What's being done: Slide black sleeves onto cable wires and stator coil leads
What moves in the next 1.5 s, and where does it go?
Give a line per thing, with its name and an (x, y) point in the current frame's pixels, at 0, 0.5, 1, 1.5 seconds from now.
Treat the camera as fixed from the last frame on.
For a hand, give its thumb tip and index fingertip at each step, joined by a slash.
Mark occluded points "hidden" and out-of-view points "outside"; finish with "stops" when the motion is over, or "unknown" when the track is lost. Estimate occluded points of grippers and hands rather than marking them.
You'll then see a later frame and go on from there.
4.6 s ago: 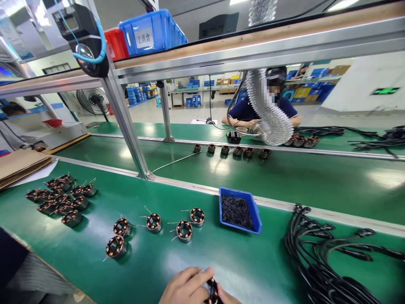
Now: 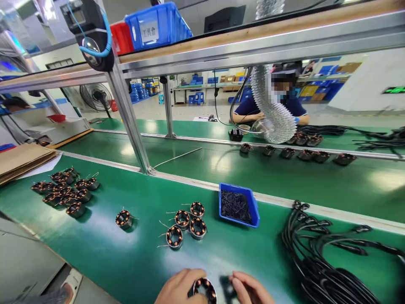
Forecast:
copper-wound stator coil: hidden (209, 292) (198, 267) (189, 246)

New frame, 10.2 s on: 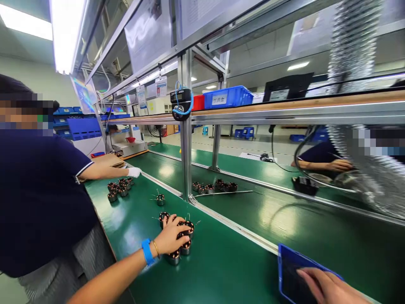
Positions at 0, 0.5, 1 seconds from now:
copper-wound stator coil: (187, 229) (234, 263) outside
copper-wound stator coil: (165, 220) (194, 230) (194, 230)
copper-wound stator coil: (173, 255) (192, 272) (192, 272)
copper-wound stator coil: (185, 245) (196, 258) (211, 274)
left hand: (187, 239)/(191, 231) (252, 295)/(244, 274) outside

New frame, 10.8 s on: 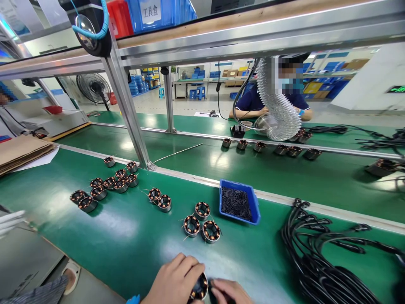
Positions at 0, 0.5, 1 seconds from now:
copper-wound stator coil: (197, 287) (173, 246) (159, 224)
left hand: outside/(204, 271) (170, 258)/(181, 238) (152, 199)/(163, 202)

